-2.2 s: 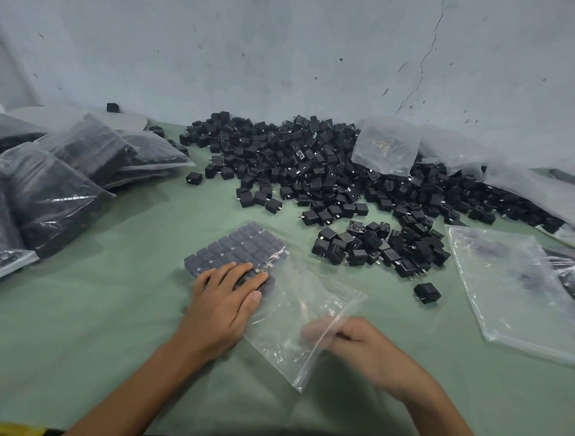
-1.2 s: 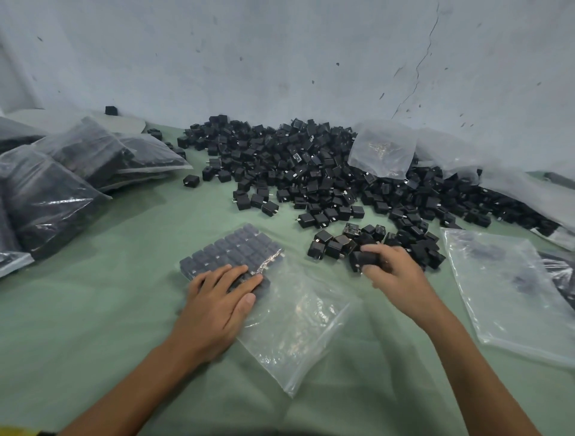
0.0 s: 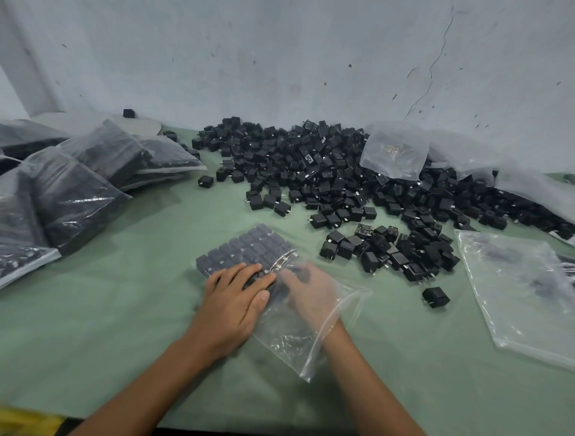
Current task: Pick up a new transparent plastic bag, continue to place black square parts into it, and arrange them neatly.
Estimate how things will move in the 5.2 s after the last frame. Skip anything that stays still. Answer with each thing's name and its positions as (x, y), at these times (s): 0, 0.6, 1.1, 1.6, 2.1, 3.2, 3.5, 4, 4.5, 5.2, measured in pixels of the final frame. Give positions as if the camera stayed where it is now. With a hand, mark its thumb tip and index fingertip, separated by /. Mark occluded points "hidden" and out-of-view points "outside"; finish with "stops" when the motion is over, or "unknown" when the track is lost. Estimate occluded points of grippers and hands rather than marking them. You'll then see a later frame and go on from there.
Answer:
black square charger plug: (369, 262) (369, 262) (369, 262) (369, 262) (373, 260) (307, 301) (308, 273) (300, 274) (296, 275) (295, 273)
left hand: (261, 289)/(270, 278) (262, 289)/(270, 278) (274, 278)/(280, 269) (271, 277)/(280, 266) (274, 279)/(280, 266) (273, 278)/(281, 265) (272, 278)/(280, 266) (272, 278)/(280, 265) (274, 278)/(280, 265) (281, 275)/(284, 268)
right hand: (283, 271)/(285, 272) (297, 282)/(286, 267) (295, 280)/(286, 278) (348, 357)/(333, 357) (364, 264)/(367, 255) (305, 304)/(301, 295) (305, 281)/(300, 271) (297, 275)/(293, 261) (295, 279)/(290, 255) (296, 281)/(299, 259)

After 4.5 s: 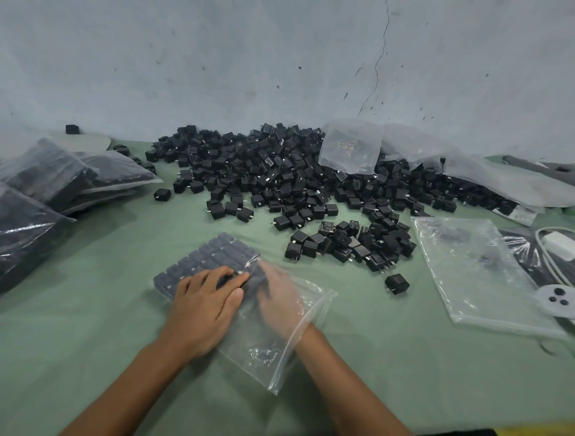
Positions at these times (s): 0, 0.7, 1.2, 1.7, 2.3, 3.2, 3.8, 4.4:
black square charger plug: (396, 284) (396, 284) (396, 284) (396, 284) (396, 284) (291, 317) (269, 287) (265, 279)
left hand: (236, 288)/(244, 273) (243, 283)/(248, 275) (246, 283)/(256, 269) stops
right hand: (261, 285)/(254, 261) (262, 287)/(263, 264) (256, 287)/(259, 265) (257, 287)/(261, 262) (361, 303)/(350, 302) (287, 330)/(283, 322) (265, 282)/(264, 272) (272, 273)/(271, 267)

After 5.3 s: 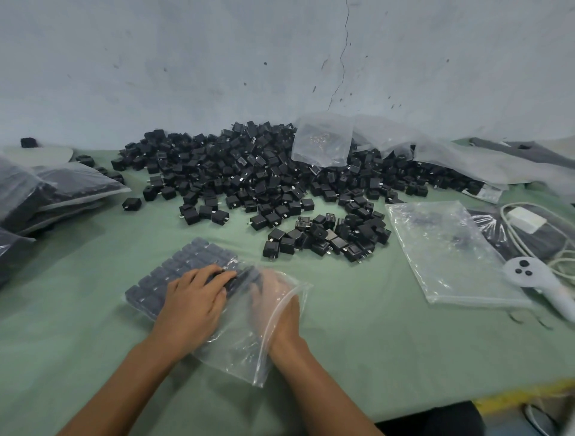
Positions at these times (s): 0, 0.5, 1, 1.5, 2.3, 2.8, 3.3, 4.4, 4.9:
black square charger plug: (250, 276) (249, 274) (246, 274) (240, 275) (241, 271) stops
black square charger plug: (271, 250) (271, 250) (271, 250) (271, 250) (271, 250) (271, 250) (271, 250) (294, 244) (293, 347)
left hand: (221, 287)/(231, 269) (222, 288)/(231, 270) (221, 287)/(231, 271) (221, 286)/(231, 270) (221, 288)/(230, 269) (223, 290)/(234, 272) (222, 290)/(234, 274) (223, 287)/(234, 269) (167, 308)/(175, 295)
right hand: (259, 280)/(253, 275) (253, 281)/(255, 265) (249, 288)/(254, 266) (243, 295)/(247, 263) unknown

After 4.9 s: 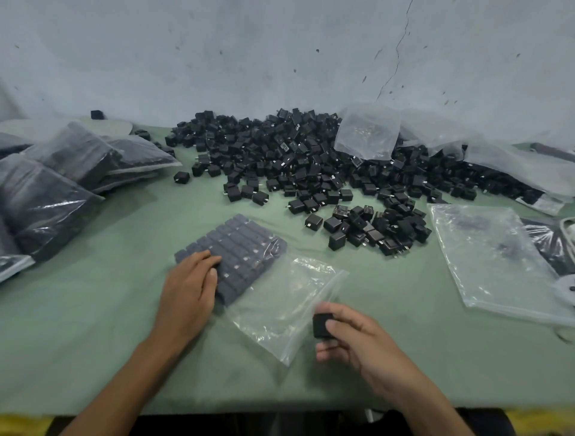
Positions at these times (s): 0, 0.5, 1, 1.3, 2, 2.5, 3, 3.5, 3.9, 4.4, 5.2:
black square charger plug: (323, 325) (260, 298) (250, 299) (252, 298) (242, 296) (230, 305) (231, 308) (233, 310) (233, 310) (233, 310) hidden
black square charger plug: (337, 240) (337, 240) (337, 240) (337, 240) (337, 240) (337, 240) (337, 240) (337, 240) (336, 242) (373, 306) (259, 294)
left hand: (211, 273)/(217, 263) (208, 273)/(216, 265) (205, 275)/(215, 264) (261, 306)/(247, 300) (291, 327)/(293, 311) (216, 312)/(222, 290) (206, 341)/(229, 305) stops
right hand: (327, 330)/(313, 316) (254, 298)/(250, 299) (255, 303)/(252, 292) (260, 310)/(254, 299) (271, 311)/(262, 315) (245, 311)/(240, 309) (239, 317)/(243, 313) (327, 324)/(313, 326) (335, 248)/(327, 232) (355, 317)/(353, 303) (251, 295)/(247, 296)

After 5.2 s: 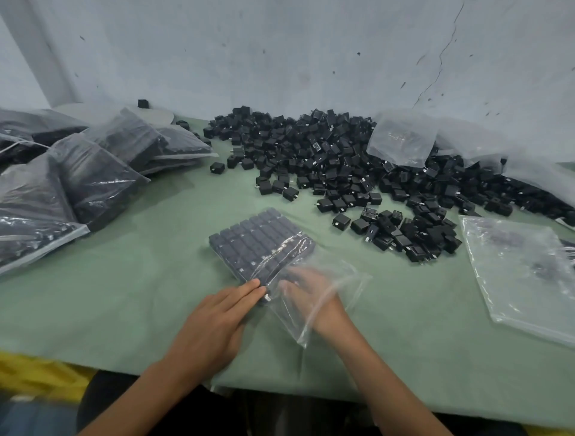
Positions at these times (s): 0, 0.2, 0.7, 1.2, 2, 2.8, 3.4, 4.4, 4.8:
black square charger plug: (289, 281) (289, 289) (291, 292) (291, 294) hidden hidden hidden hidden hidden
black square charger plug: (371, 233) (371, 233) (371, 233) (371, 233) (375, 232) (373, 330) (287, 274) (299, 282) (301, 281)
left hand: (237, 322)/(259, 293) (237, 323)/(258, 294) (239, 323)/(261, 293) (240, 321)/(273, 291) (243, 320)/(278, 292) (244, 318)/(274, 290) (243, 324)/(274, 292) (261, 319)/(283, 285) (262, 321)/(283, 283)
right hand: (280, 282)/(275, 283) (274, 296)/(270, 291) (275, 296)/(271, 280) (283, 261)/(291, 271) (367, 234)/(372, 222) (378, 334)/(367, 318) (285, 280)/(284, 268) (290, 288)/(282, 271) (286, 289)/(276, 270)

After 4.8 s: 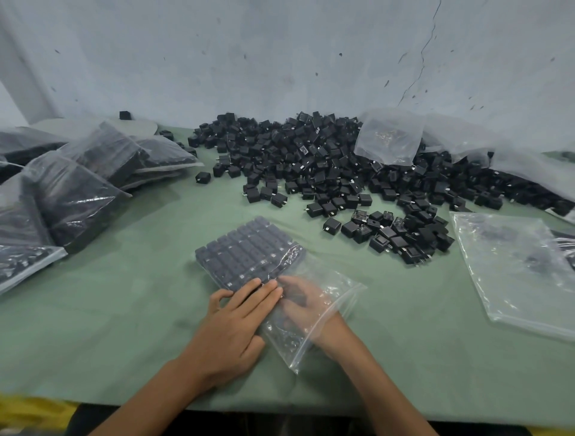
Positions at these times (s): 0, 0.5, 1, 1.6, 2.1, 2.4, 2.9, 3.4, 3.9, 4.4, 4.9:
black square charger plug: (332, 227) (332, 227) (329, 225) (381, 299) (293, 290) (288, 279) (283, 279) (283, 281) hidden hidden hidden
left hand: (254, 337)/(275, 295) (254, 334)/(275, 294) (254, 337)/(278, 295) (256, 334)/(277, 291) (256, 333)/(276, 291) (257, 332)/(275, 291) (257, 331)/(275, 292) (263, 328)/(280, 286) stops
right hand: (278, 301)/(266, 282) (347, 332)/(336, 330) (325, 236)/(320, 220) (385, 296)/(378, 287) (298, 293)/(294, 278) (288, 291)/(286, 275) (288, 281)/(280, 274) (291, 286)/(276, 274) (393, 260)/(381, 254) (384, 240)/(385, 232) (380, 241)/(371, 242)

